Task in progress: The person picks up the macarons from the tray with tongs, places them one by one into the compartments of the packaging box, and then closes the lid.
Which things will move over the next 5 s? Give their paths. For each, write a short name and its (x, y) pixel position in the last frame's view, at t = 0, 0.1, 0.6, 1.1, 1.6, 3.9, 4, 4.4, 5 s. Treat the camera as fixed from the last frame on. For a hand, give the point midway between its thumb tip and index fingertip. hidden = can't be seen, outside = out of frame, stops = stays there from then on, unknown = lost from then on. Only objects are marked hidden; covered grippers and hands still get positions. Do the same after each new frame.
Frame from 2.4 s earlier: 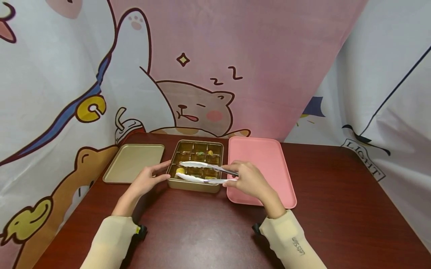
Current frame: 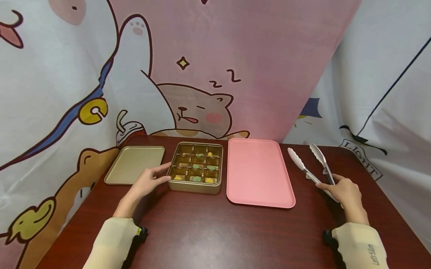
square gold tin lid: (135, 164) (135, 164) (135, 164) (135, 164) (135, 164) (134, 170) (132, 168) (142, 150) (181, 134)
left hand: (175, 171) (175, 171) (175, 171) (165, 166) (153, 166) (106, 178) (103, 176) (111, 159) (151, 141)
right hand: (333, 180) (333, 180) (330, 169) (290, 157) (249, 157) (153, 186) (152, 182) (172, 161) (212, 148)

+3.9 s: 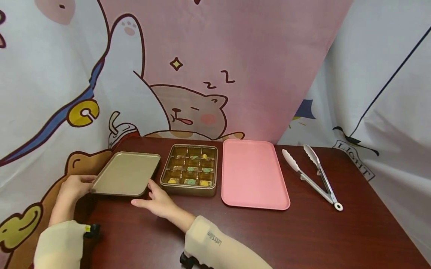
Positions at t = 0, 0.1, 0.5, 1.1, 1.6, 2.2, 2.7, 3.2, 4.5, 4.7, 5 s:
square gold tin lid: (127, 173) (125, 171) (135, 152) (175, 136) (192, 137) (196, 131) (196, 134) (193, 148) (190, 160) stops
left hand: (98, 182) (94, 180) (103, 162) (144, 144) (162, 144) (166, 139) (162, 136) (168, 145) (169, 156) stops
right hand: (146, 189) (145, 186) (166, 164) (207, 150) (222, 149) (228, 143) (229, 143) (229, 140) (220, 160) (220, 162) (220, 165)

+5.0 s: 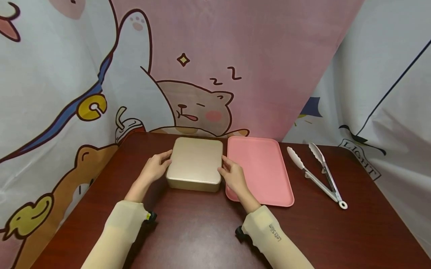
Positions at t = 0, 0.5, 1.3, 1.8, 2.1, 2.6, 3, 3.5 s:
right hand: (225, 162) (225, 160) (224, 158) (225, 158) (223, 147) (221, 147) (222, 162) unknown

